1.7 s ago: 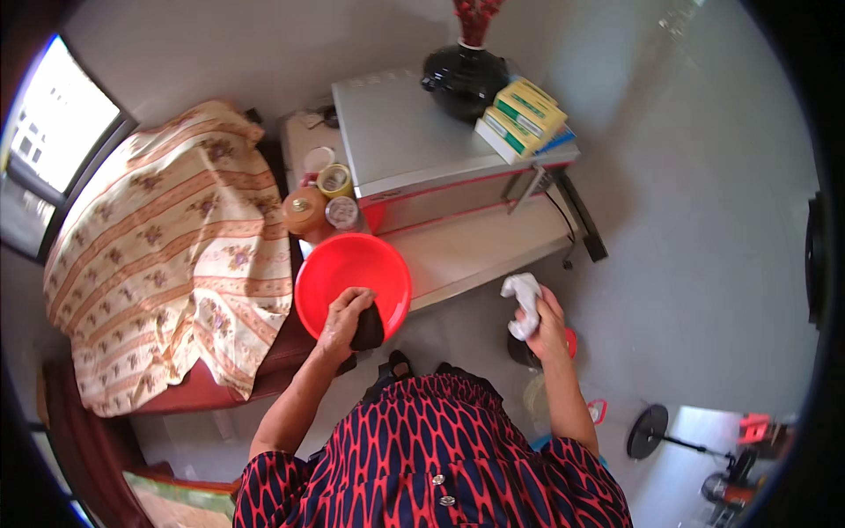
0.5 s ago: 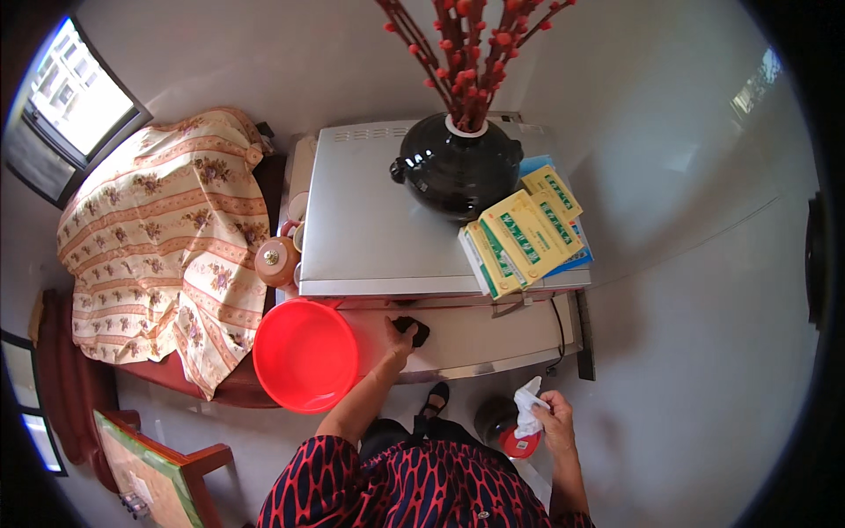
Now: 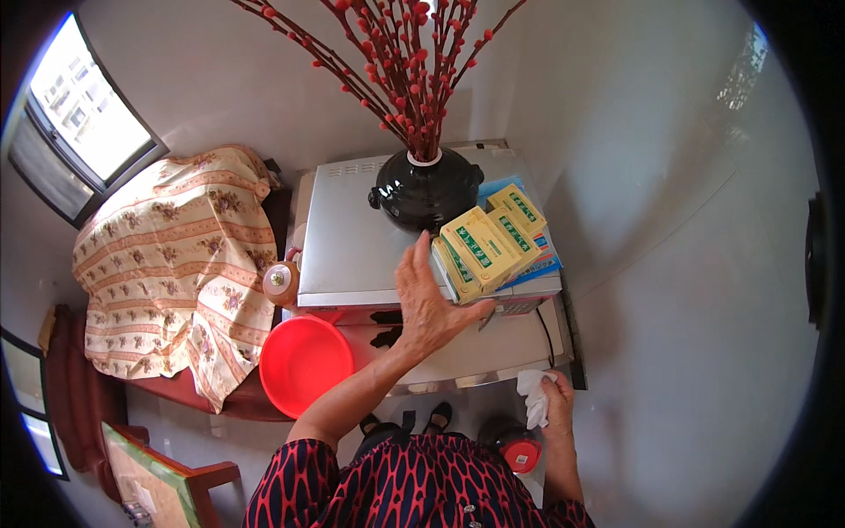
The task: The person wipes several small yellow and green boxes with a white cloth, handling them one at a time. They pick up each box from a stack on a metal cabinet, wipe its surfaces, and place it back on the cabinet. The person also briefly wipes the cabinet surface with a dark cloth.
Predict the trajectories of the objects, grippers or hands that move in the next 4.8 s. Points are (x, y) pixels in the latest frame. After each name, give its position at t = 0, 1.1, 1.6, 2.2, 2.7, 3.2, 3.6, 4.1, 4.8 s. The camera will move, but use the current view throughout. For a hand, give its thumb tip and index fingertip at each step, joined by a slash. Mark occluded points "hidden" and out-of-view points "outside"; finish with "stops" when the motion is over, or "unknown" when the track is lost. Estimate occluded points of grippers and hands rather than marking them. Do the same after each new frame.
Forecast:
white cloth: (533, 395) (477, 209) (311, 307) (260, 297) (270, 302) (240, 298) (247, 305) (293, 314) (250, 310)
yellow and green box: (481, 247) (465, 242) (351, 285) (298, 347) (257, 325) (301, 313) (283, 359) (268, 347) (255, 333)
left hand: (481, 300)/(426, 237) (433, 280)/(442, 267) (321, 311)/(354, 286) (274, 322)/(307, 311) (235, 313)/(266, 308) (261, 320)/(292, 316) (272, 363)/(296, 334) (245, 337)/(281, 326) (233, 323)/(269, 313)
right hand: (545, 381)/(543, 373) (472, 269)/(478, 222) (341, 361)/(327, 315) (279, 354)/(259, 318) (284, 343)/(272, 317) (247, 349)/(237, 326) (256, 335)/(252, 315) (294, 311)/(300, 294) (258, 338)/(250, 310)

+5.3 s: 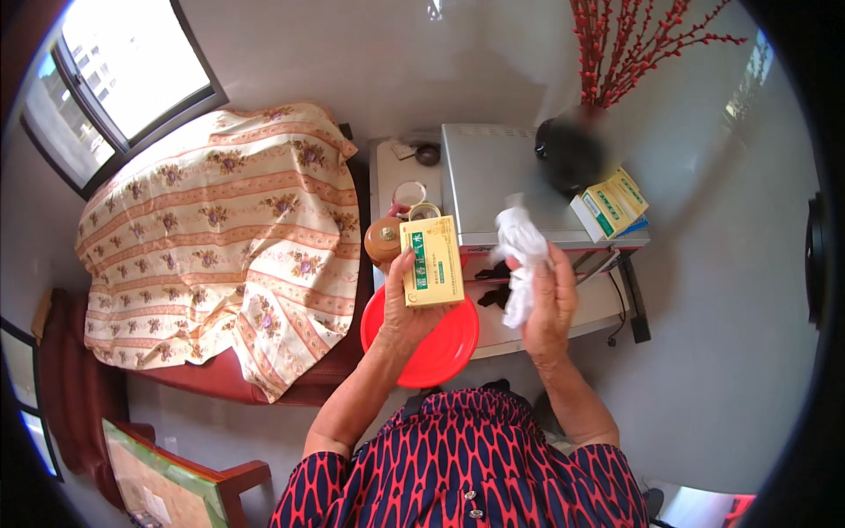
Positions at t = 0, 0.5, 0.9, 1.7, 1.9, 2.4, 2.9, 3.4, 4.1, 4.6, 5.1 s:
white cloth: (520, 257) (452, 300) (463, 255) (498, 219) (463, 239) (500, 224) (471, 232) (438, 273) (455, 282) (439, 268) (443, 281)
dark brown cloth: (495, 297) (495, 297) (495, 297) (495, 297) (495, 297) (495, 297) (495, 297) (519, 331) (496, 201) (497, 136) (463, 138)
yellow and green box: (432, 261) (413, 257) (396, 251) (473, 279) (491, 292) (479, 236) (449, 243) (411, 276) (428, 282) (412, 274) (415, 284)
left hand: (409, 255)/(439, 235) (389, 249)/(415, 231) (370, 249)/(398, 240) (469, 282)/(468, 264) (486, 292)/(485, 267) (459, 241)/(477, 226) (426, 244)/(442, 234) (396, 275)/(406, 268) (413, 279)/(428, 271) (395, 274)/(407, 263) (397, 283)/(410, 274)
right hand: (533, 268)/(525, 244) (458, 293)/(446, 268) (446, 305)/(462, 257) (507, 245)/(504, 216) (501, 245)/(486, 229) (504, 222)/(489, 208) (499, 324)/(494, 312) (530, 325)/(526, 320) (501, 234)/(496, 212) (486, 147)/(501, 137) (448, 155)/(453, 140)

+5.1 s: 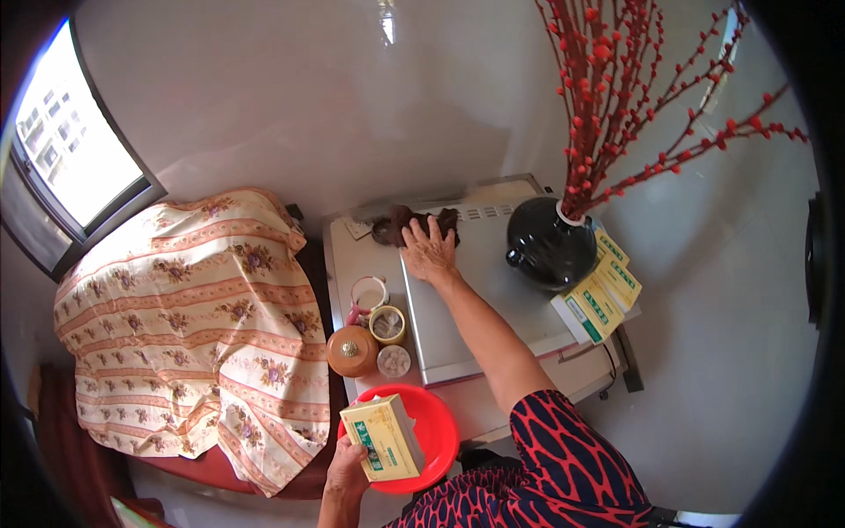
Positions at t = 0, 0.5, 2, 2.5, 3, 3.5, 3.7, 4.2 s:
white cloth: (409, 432) (408, 444) (403, 460) (395, 473) (413, 472) (433, 451) (472, 430) (545, 395)
dark brown cloth: (420, 226) (511, 327) (519, 319) (439, 277) (491, 317) (495, 379) (504, 396) (504, 396)
yellow and green box: (380, 440) (378, 449) (373, 465) (368, 481) (386, 478) (409, 460) (448, 444) (522, 409)
left hand: (360, 448)/(374, 423) (354, 455)/(371, 427) (343, 469)/(363, 444) (341, 485)/(359, 458) (361, 479)/(373, 456) (379, 461)/(396, 439) (425, 449)/(440, 423) (505, 412)/(504, 390)
right hand: (404, 250)/(408, 228) (504, 359)/(516, 328) (513, 343)/(515, 326) (417, 296)/(427, 272) (504, 336)/(498, 324) (512, 394)/(509, 383) (495, 403)/(487, 381) (547, 391)/(536, 384)

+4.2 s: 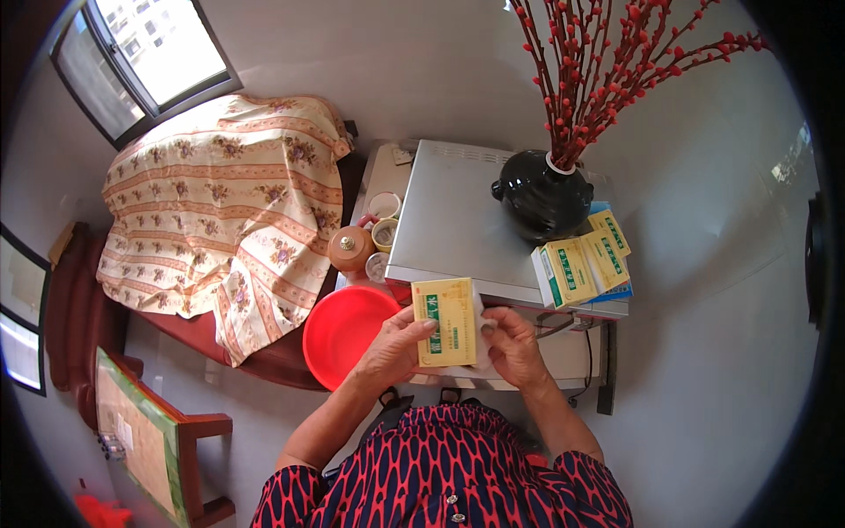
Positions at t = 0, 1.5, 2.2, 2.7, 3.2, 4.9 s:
white cloth: (481, 330) (378, 232) (483, 291) (528, 297) (535, 304) (496, 242)
yellow and green box: (445, 322) (351, 276) (439, 165) (446, 156) (439, 154) (439, 154)
yellow and green box: (568, 272) (568, 272) (568, 272) (568, 272) (568, 272) (497, 307)
left hand: (429, 319)/(442, 305) (374, 281)/(377, 255) (442, 164)/(434, 167) (440, 151)/(435, 160) (421, 144)/(400, 145) (484, 278)/(490, 255)
right hand: (487, 330)/(478, 318) (403, 278)/(388, 258) (512, 321)/(505, 302) (555, 326)/(552, 306) (563, 342)/(561, 318) (509, 269)/(503, 248)

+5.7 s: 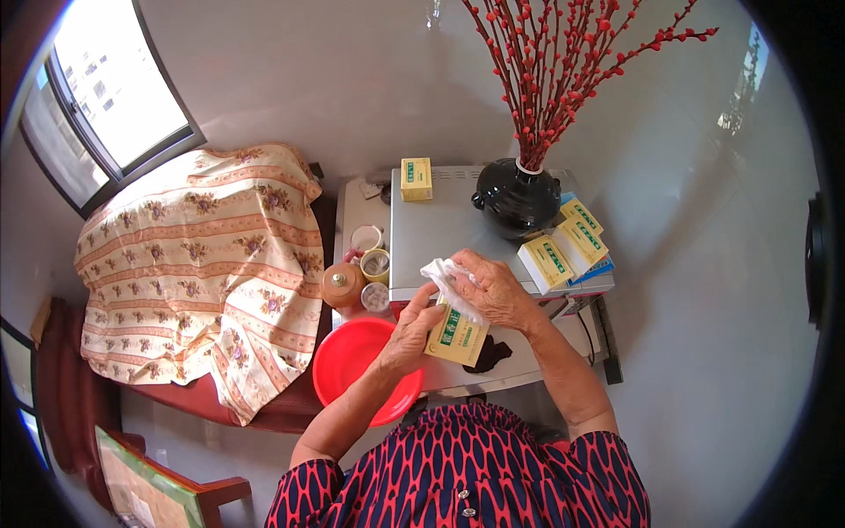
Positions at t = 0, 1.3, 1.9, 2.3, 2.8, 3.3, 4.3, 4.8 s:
white cloth: (449, 282) (437, 293) (428, 283) (406, 263) (443, 247) (435, 292) (435, 312) (431, 330)
yellow and green box: (457, 333) (430, 269) (404, 270) (422, 308) (424, 304) (413, 294) (395, 272) (397, 274)
left hand: (440, 306)/(446, 281) (412, 268)/(418, 256) (386, 262)/(409, 252) (400, 279)/(421, 267) (405, 288)/(408, 271) (417, 296)/(407, 278) (388, 261)/(405, 251) (385, 258)/(399, 251)
right hand: (456, 273)/(457, 270) (450, 324)/(435, 299) (452, 309)/(444, 283) (443, 289)/(435, 259) (460, 269)/(442, 265) (443, 316)/(434, 312) (451, 331)/(441, 311) (460, 335)/(451, 324)

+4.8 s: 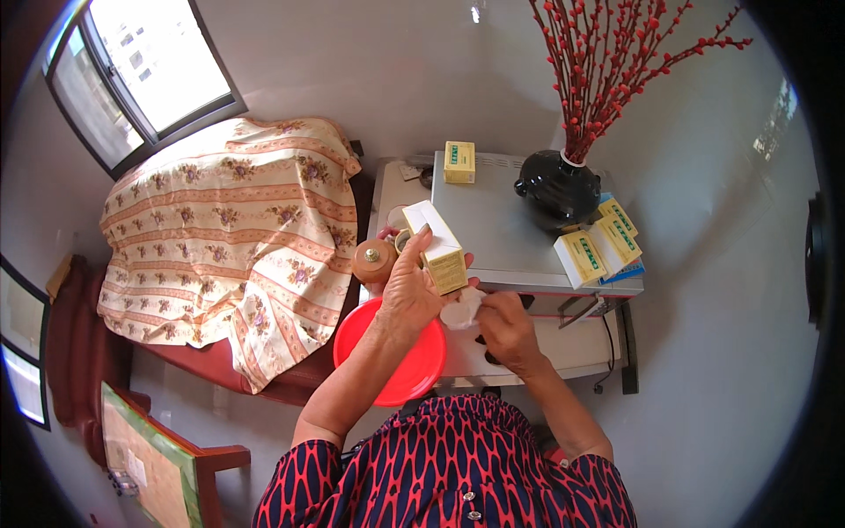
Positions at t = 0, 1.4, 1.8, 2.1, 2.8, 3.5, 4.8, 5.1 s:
white cloth: (462, 310) (503, 247) (499, 292) (435, 298) (429, 268) (434, 251) (563, 304) (560, 301)
yellow and green box: (436, 247) (469, 295) (445, 284) (467, 339) (463, 321) (446, 298) (453, 156) (451, 159)
left hand: (424, 231)/(437, 227) (465, 302)/(475, 266) (449, 311)/(436, 244) (468, 351)/(475, 290) (443, 303)/(461, 275) (429, 278)/(452, 253) (444, 139)/(444, 152) (442, 143)/(442, 159)
right hand: (490, 318)/(482, 305) (522, 259)/(519, 235) (509, 312)/(501, 292) (471, 305)/(451, 289) (463, 310)/(449, 290) (477, 283)/(459, 262) (586, 326)/(582, 306) (585, 322)/(579, 302)

